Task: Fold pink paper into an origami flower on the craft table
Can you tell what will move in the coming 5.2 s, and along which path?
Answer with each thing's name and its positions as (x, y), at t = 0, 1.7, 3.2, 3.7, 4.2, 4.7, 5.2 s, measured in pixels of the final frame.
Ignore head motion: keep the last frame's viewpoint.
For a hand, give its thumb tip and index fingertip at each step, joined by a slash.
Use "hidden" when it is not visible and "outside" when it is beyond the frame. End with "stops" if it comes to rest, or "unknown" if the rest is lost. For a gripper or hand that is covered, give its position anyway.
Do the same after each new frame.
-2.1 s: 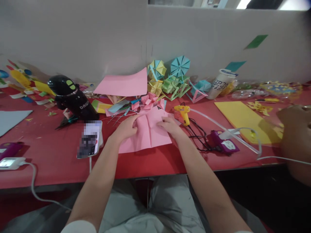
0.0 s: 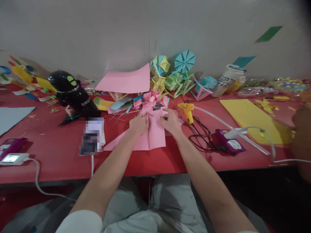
pink origami paper sheet: (146, 134) (149, 133) (161, 151) (157, 143) (149, 139) (144, 134) (144, 129)
left hand: (147, 119)/(148, 114) (141, 103)/(147, 110) (141, 127)/(140, 128) (146, 118)/(144, 122) (141, 115)/(140, 116) (133, 111)/(133, 111) (130, 110)/(130, 111)
right hand: (162, 118)/(161, 110) (156, 118)/(159, 122) (156, 131)/(154, 133) (155, 126)/(155, 128) (158, 127)/(159, 128) (161, 127)/(162, 129) (163, 120)/(162, 118)

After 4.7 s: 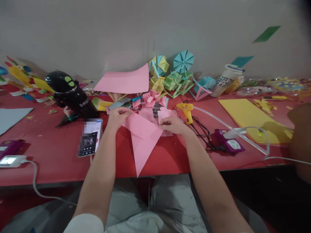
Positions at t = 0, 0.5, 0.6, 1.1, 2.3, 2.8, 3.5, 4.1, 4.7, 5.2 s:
pink origami paper sheet: (143, 135) (143, 130) (144, 130) (142, 128) (146, 141) (146, 149) stops
left hand: (132, 112)/(132, 112) (129, 111)/(129, 111) (132, 112)/(131, 113) (131, 101)/(133, 101) (125, 142)/(132, 136) (146, 138)/(148, 133) (145, 132)/(148, 124) stops
right hand: (160, 127)/(161, 129) (162, 121)/(161, 118) (156, 124)/(155, 116) (147, 118)/(148, 116) (162, 143)/(162, 133) (160, 143)/(163, 131) (162, 125)/(161, 121) (162, 126)/(159, 122) (163, 129)/(163, 122) (162, 130)/(163, 123)

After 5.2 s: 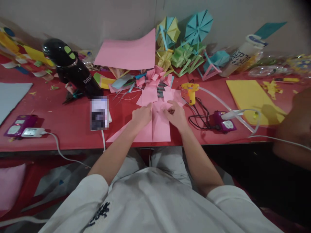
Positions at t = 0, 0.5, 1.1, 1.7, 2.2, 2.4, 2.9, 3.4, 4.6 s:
pink origami paper sheet: (149, 126) (148, 124) (148, 124) (149, 124) (148, 123) (149, 122) (147, 122) (146, 122) (144, 122)
left hand: (149, 110)/(151, 103) (147, 114)/(151, 106) (148, 113)/(150, 106) (149, 113)/(150, 105) (148, 112)/(150, 106) (146, 113)/(149, 108) (147, 117)/(148, 108) (147, 117)/(148, 108) (148, 119)/(146, 109)
right hand: (164, 109)/(166, 103) (165, 110)/(164, 103) (166, 112)/(163, 104) (166, 113)/(164, 106) (164, 113)/(164, 107) (165, 112)/(164, 106) (165, 114)/(163, 109) (162, 112)/(163, 107) (164, 119)/(164, 111)

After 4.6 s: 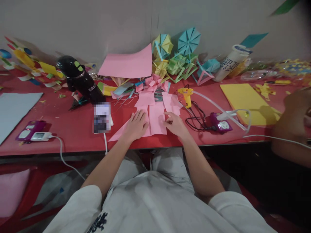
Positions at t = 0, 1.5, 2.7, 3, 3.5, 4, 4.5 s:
pink origami paper sheet: (144, 125) (143, 125) (140, 126) (139, 126) (139, 126) (135, 127) (133, 125)
left hand: (147, 122)/(146, 113) (147, 122)/(145, 112) (146, 123)/(145, 112) (146, 123)/(144, 112) (146, 123)/(144, 112) (146, 123)/(145, 112) (139, 116)/(140, 110)
right hand: (162, 121)/(162, 114) (162, 126)/(163, 119) (164, 126)/(163, 118) (162, 128)/(164, 119) (163, 129)/(164, 119) (166, 127)/(165, 119) (170, 118)/(168, 112)

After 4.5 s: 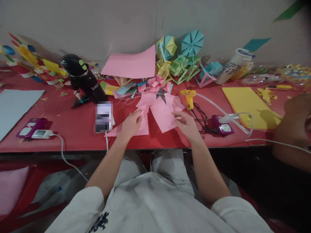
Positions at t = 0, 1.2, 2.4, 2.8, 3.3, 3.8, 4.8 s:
pink origami paper sheet: (135, 126) (143, 106) (154, 109) (155, 115) (160, 127) (154, 117) (151, 128)
left hand: (142, 116)/(142, 110) (140, 93)/(142, 94) unknown
right hand: (172, 119)/(171, 113) (163, 99)/(157, 101) (164, 106)/(163, 104) (169, 107)/(169, 106) (171, 105)/(168, 108) (161, 101)/(157, 102) (153, 110)/(151, 111)

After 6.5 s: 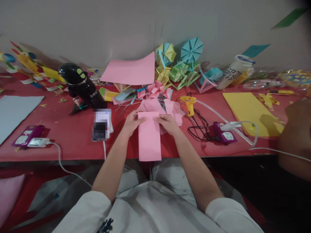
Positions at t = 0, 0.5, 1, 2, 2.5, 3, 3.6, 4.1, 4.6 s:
pink origami paper sheet: (149, 136) (150, 134) (152, 135) (152, 125) (154, 124) (155, 121) (153, 118) (153, 115) (155, 120)
left hand: (148, 118)/(144, 111) (145, 117)/(143, 115) (143, 114)/(140, 117) (146, 114)/(145, 118) (148, 118)/(147, 119) (146, 119)/(147, 120) (142, 117)/(142, 119) (143, 118)/(142, 114) (153, 122)/(154, 114)
right hand: (154, 117)/(158, 124) (157, 115)/(164, 122) (156, 117)/(164, 123) (161, 111)/(168, 119) (165, 108)/(168, 117) unknown

